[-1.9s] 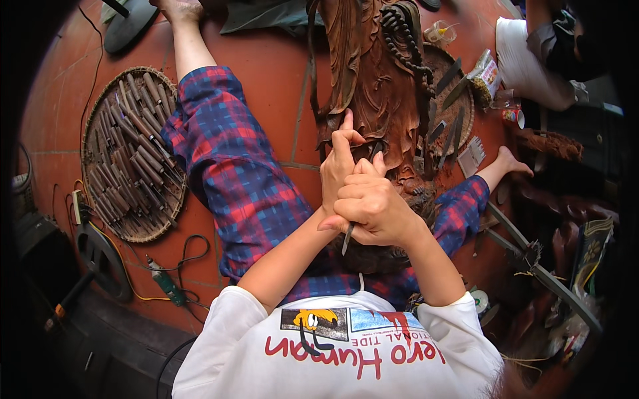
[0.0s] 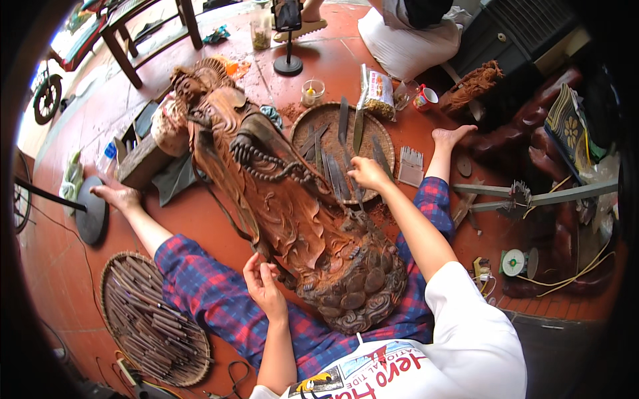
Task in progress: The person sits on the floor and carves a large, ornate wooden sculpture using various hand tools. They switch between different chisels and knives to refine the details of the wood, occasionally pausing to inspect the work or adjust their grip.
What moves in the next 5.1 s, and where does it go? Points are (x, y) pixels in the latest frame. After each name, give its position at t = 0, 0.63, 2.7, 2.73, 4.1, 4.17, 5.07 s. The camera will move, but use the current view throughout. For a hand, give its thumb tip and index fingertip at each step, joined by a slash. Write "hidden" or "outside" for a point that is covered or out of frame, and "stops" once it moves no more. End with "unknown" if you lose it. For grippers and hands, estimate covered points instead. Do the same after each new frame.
wide flat steel carving knife: hidden hidden (344, 191) (344, 192) (332, 301) (333, 299) (329, 297)
left hand: (263, 264)/(257, 253) (262, 266)/(254, 264) (259, 269)/(247, 266) (259, 268)/(247, 266) (316, 270)/(309, 261) (315, 267)/(310, 258) (311, 264)/(304, 254)
right hand: (346, 172)/(350, 166) (306, 177)/(317, 174) (333, 172)/(336, 173) (333, 174)/(336, 174) (319, 340)/(333, 316) (317, 334)/(331, 308) (308, 331)/(324, 303)

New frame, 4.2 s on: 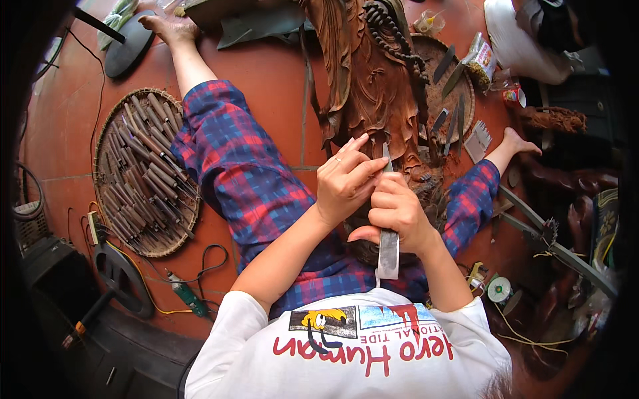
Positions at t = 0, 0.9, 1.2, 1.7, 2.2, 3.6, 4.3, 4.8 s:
wide flat steel carving knife: (388, 214) (388, 209) (384, 209) (373, 208) (354, 223) (343, 211) (348, 204) (354, 211)
left hand: (379, 172)/(383, 159) (379, 166)/(381, 152) (379, 165)/(381, 151) (378, 169)/(379, 146) (376, 174)/(370, 156) (371, 172)/(367, 157) (376, 165)/(372, 153) (379, 169)/(370, 162)
right hand: (352, 247)/(383, 224) (351, 238)/(380, 213) (341, 228)/(372, 209) (331, 207)/(359, 201) (317, 241)/(342, 212) (309, 201)/(328, 187) (315, 195)/(330, 176) (320, 212)/(339, 199)

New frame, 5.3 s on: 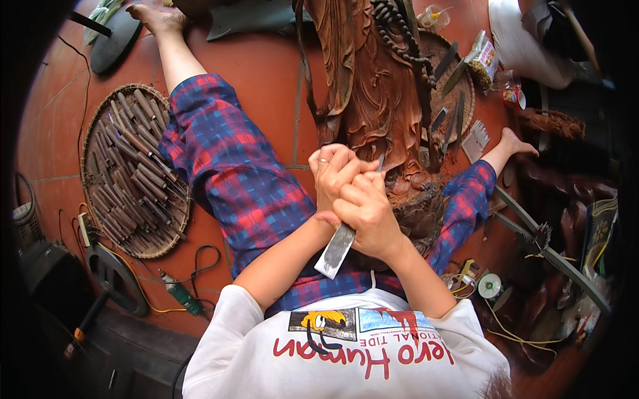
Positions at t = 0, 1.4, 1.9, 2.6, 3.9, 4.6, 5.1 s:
right hand: (317, 224)/(340, 215) (321, 225)/(348, 219) (325, 229)/(346, 223) (329, 227)/(352, 219) (317, 222)/(338, 214) (326, 222)/(351, 214) (325, 227)/(347, 218)

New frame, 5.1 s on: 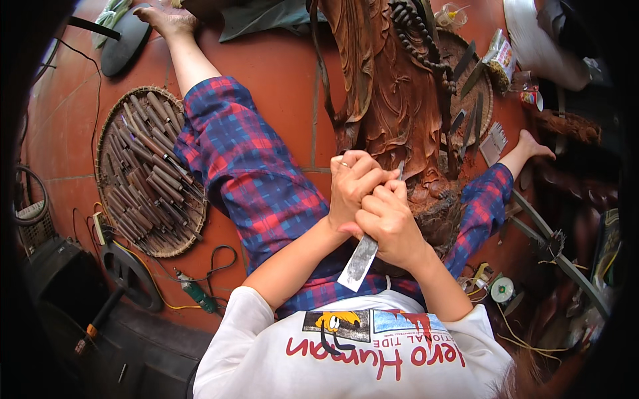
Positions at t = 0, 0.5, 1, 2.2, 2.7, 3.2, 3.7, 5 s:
wide flat steel carving knife: (374, 231) (379, 237) (392, 232) (378, 231) (374, 232) (370, 223) (388, 228) (381, 230)
left hand: (396, 184)/(391, 176) (396, 187)/(393, 176) (400, 179)/(396, 169) (392, 175)/(386, 166) (393, 176)/(387, 167) (389, 175)/(386, 161) (392, 176)/(393, 159) (391, 178)/(392, 161)
right hand: (343, 234)/(364, 226) (339, 257)/(369, 238) (352, 239)/(382, 232) (344, 238)/(367, 231) (340, 238)/(365, 230) (338, 228)/(364, 221) (348, 232)/(380, 226) (343, 235)/(370, 228)

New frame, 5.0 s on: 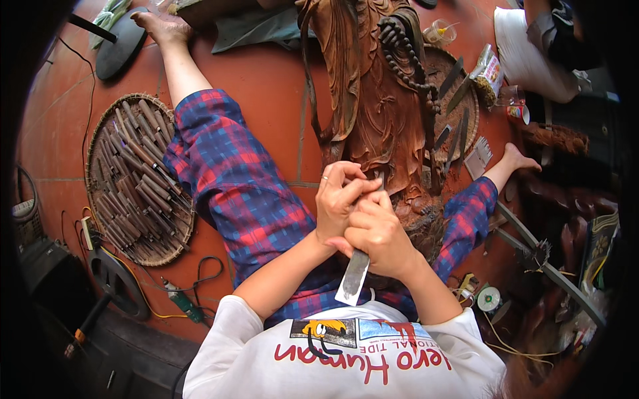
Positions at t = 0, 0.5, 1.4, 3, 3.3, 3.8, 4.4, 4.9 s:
wide flat steel carving knife: (364, 244) (371, 239) (369, 238) (447, 249) (456, 230) (474, 211) (479, 211) (476, 219)
left hand: (375, 194)/(376, 177) (378, 189)/(374, 173) (380, 184)/(378, 175) (217, 157)/(188, 141) (255, 204)/(224, 178) (254, 156)/(207, 133) unknown
right hand: (328, 249)/(354, 243) (335, 243)/(364, 235) (331, 240)/(359, 234) (444, 243)/(443, 251) (452, 221)/(449, 234) (466, 204)/(469, 217) stops

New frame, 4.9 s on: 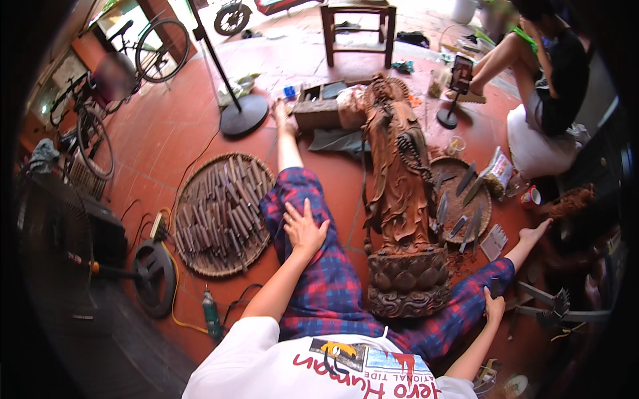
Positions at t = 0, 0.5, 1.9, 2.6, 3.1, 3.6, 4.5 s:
wide flat steel carving knife: (495, 296) (487, 290) hidden (381, 278) (383, 267) (384, 264) (385, 271)
left hand: (326, 222)/(304, 197) (323, 224)/(301, 200) (321, 221)/(303, 198) (403, 252)/(405, 240) (395, 243)/(394, 233) (397, 241)/(395, 230) (396, 245)/(391, 241)
right hand: (485, 287)/(488, 302) (478, 287)/(484, 301) (482, 287)/(488, 303) (358, 293)/(374, 279) (353, 271)/(377, 268) (359, 266)/(378, 267) (361, 271)/(379, 273)

